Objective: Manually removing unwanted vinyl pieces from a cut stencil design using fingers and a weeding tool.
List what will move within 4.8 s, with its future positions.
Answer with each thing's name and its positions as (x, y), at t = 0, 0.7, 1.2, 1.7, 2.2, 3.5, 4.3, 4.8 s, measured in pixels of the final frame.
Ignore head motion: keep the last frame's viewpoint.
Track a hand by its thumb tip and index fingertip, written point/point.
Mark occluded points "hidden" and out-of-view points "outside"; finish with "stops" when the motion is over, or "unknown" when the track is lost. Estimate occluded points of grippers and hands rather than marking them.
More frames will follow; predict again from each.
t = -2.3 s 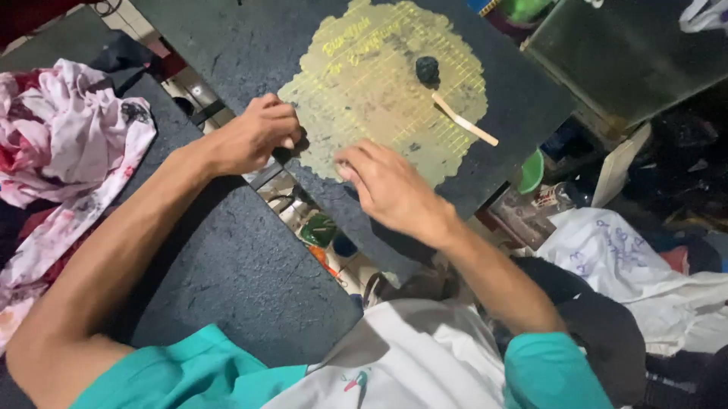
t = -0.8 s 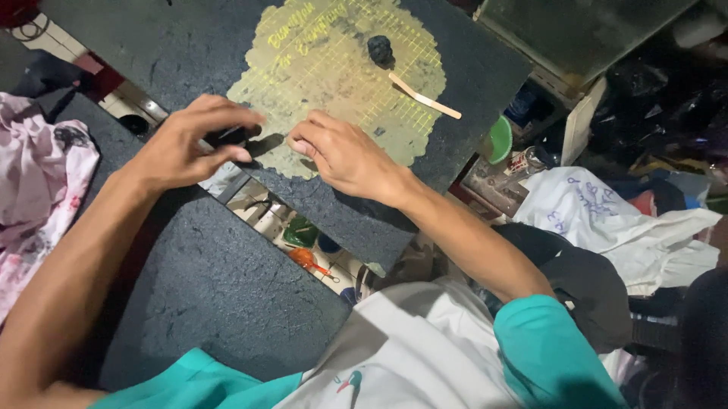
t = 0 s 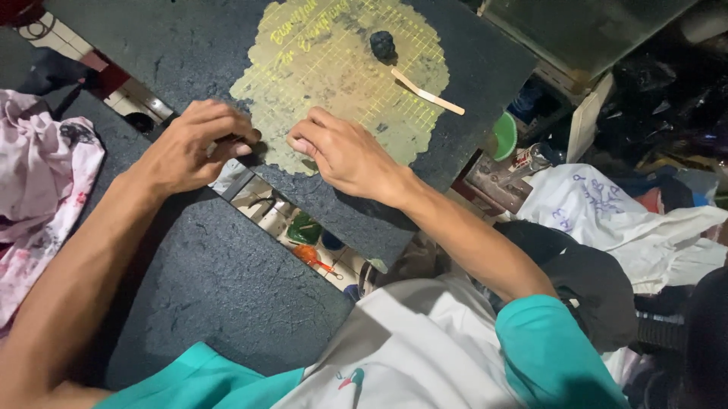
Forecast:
black ball of vinyl scraps: (383, 45) (383, 45) (383, 45) (383, 45) (383, 45) (353, 7) hidden hidden
left hand: (250, 148)/(254, 146) (246, 145)/(251, 150) (243, 142)/(260, 125) (297, 198)/(313, 107) (250, 46)/(258, 28) (247, 70)/(250, 62) (247, 56)/(240, 57) (237, 71)/(229, 68)
right hand: (295, 141)/(295, 146) (301, 138)/(297, 146) (290, 150)/(279, 122) (325, 112)/(319, 96) outside/(387, 5) (361, 35)/(364, 14) (283, 41)/(256, 43) (252, 47)/(240, 56)

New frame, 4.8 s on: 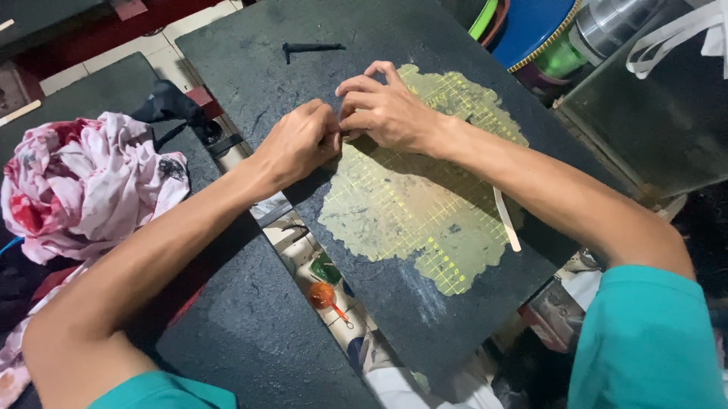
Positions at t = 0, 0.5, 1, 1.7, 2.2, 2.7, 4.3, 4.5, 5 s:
left hand: (331, 138)/(325, 136) (318, 122)/(318, 119) (310, 122)/(316, 119) (324, 132)/(315, 116) (314, 140)/(311, 112) (323, 143)/(312, 114) (344, 123)/(329, 112) (375, 116)/(348, 82) (380, 100)/(378, 80)
right hand: (351, 120)/(339, 126) (333, 119)/(339, 122) (342, 141)/(334, 131) (329, 119)/(338, 124) (331, 132)/(329, 124) (332, 107)/(334, 119) (383, 53)/(392, 54) (375, 65)/(389, 67) (383, 77)/(380, 83)

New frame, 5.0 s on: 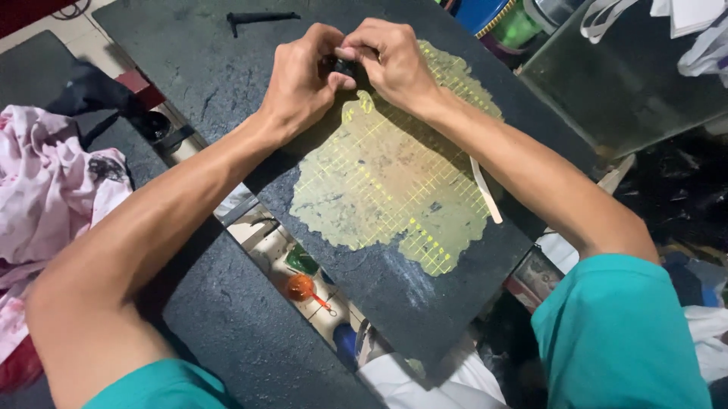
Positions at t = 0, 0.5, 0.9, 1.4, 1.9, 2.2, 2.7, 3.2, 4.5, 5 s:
black ball of vinyl scraps: (345, 68) (365, 13) (414, 44) (462, 75) (464, 89) (466, 97) (450, 114) (492, 71) hidden (489, 81)
left hand: (346, 72)/(341, 49) (341, 21)/(346, 4) (316, 17)/(315, 14) (316, 21)/(316, 22) (320, 26)/(318, 26) stops
right hand: (346, 45)/(344, 52) (365, 20)/(369, 0) (456, 90)/(436, 64) (455, 83)/(442, 75) (439, 110)/(430, 95) (443, 118)/(441, 89) (442, 129)/(432, 105) (461, 96)/(465, 71) (479, 102)/(448, 93) (478, 87)/(466, 74)

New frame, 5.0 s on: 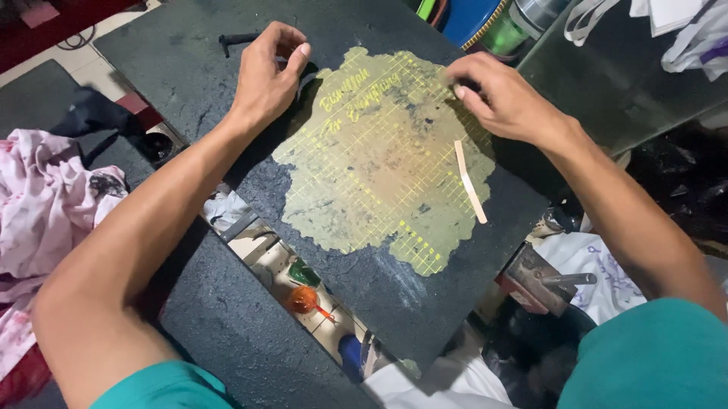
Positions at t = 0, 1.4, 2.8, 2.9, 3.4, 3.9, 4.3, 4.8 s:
black ball of vinyl scraps: (466, 86) (476, 76) (448, 63) (447, 66) (437, 69) (431, 95) (422, 101) (422, 101)
left hand: (305, 46)/(303, 47) (365, 104)/(364, 94) (450, 60)/(438, 59) (447, 62)/(430, 63) (435, 56)/(416, 66) (354, 42)/(384, 25) (394, 47)/(391, 47) (386, 52)/(395, 37)
right hand: (456, 93)/(445, 80) (478, 77)/(495, 64) (446, 78)/(447, 57) (435, 77)/(439, 55) (436, 75)/(435, 50) (434, 104)/(434, 83) (452, 73)/(438, 69) (437, 54)/(433, 55)

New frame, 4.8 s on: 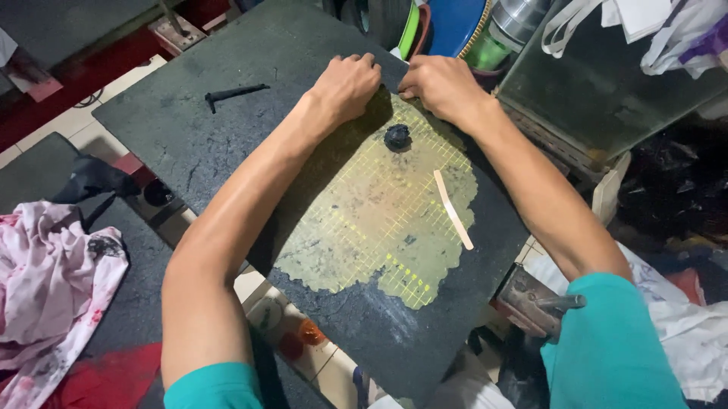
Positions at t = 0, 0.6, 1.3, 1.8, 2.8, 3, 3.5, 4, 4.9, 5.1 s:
left hand: (361, 92)/(368, 78) (347, 78)/(356, 77) (394, 93)/(398, 85) (394, 86)/(397, 83) (398, 90)/(398, 81) (399, 91)/(401, 82) (399, 69)/(397, 68) (397, 86)/(402, 74) (399, 79)/(404, 86) (406, 84)/(408, 80)
right hand: (408, 91)/(405, 92) (410, 83)/(401, 86) (405, 80)/(405, 89) (412, 92)/(410, 84) (402, 81)/(417, 92) (414, 67)/(416, 80) (405, 93)/(406, 87) (431, 92)/(424, 96) (433, 92)/(425, 93) (418, 93)/(412, 89)

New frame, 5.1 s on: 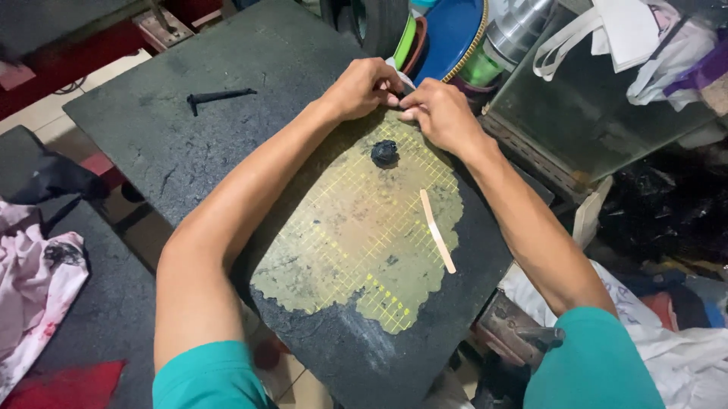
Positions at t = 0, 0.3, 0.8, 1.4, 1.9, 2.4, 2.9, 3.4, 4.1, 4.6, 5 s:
left hand: (396, 98)/(398, 94) (393, 92)/(397, 92) (399, 96)/(396, 88) (399, 96)/(395, 88) (388, 93)/(393, 94) (401, 93)/(393, 92) (392, 89)/(396, 82) (378, 89)/(401, 85) (359, 80)/(382, 70) (355, 82)/(377, 71) (355, 84)/(376, 72)
right hand: (408, 108)/(402, 104) (405, 103)/(410, 107) (401, 103)/(402, 106) (410, 101)/(404, 107) (414, 101)/(414, 109) (395, 108)/(404, 109) (406, 92)/(412, 103) (397, 100)/(406, 102) (384, 102)/(400, 93) (402, 84)/(406, 96) (380, 103)/(400, 82)

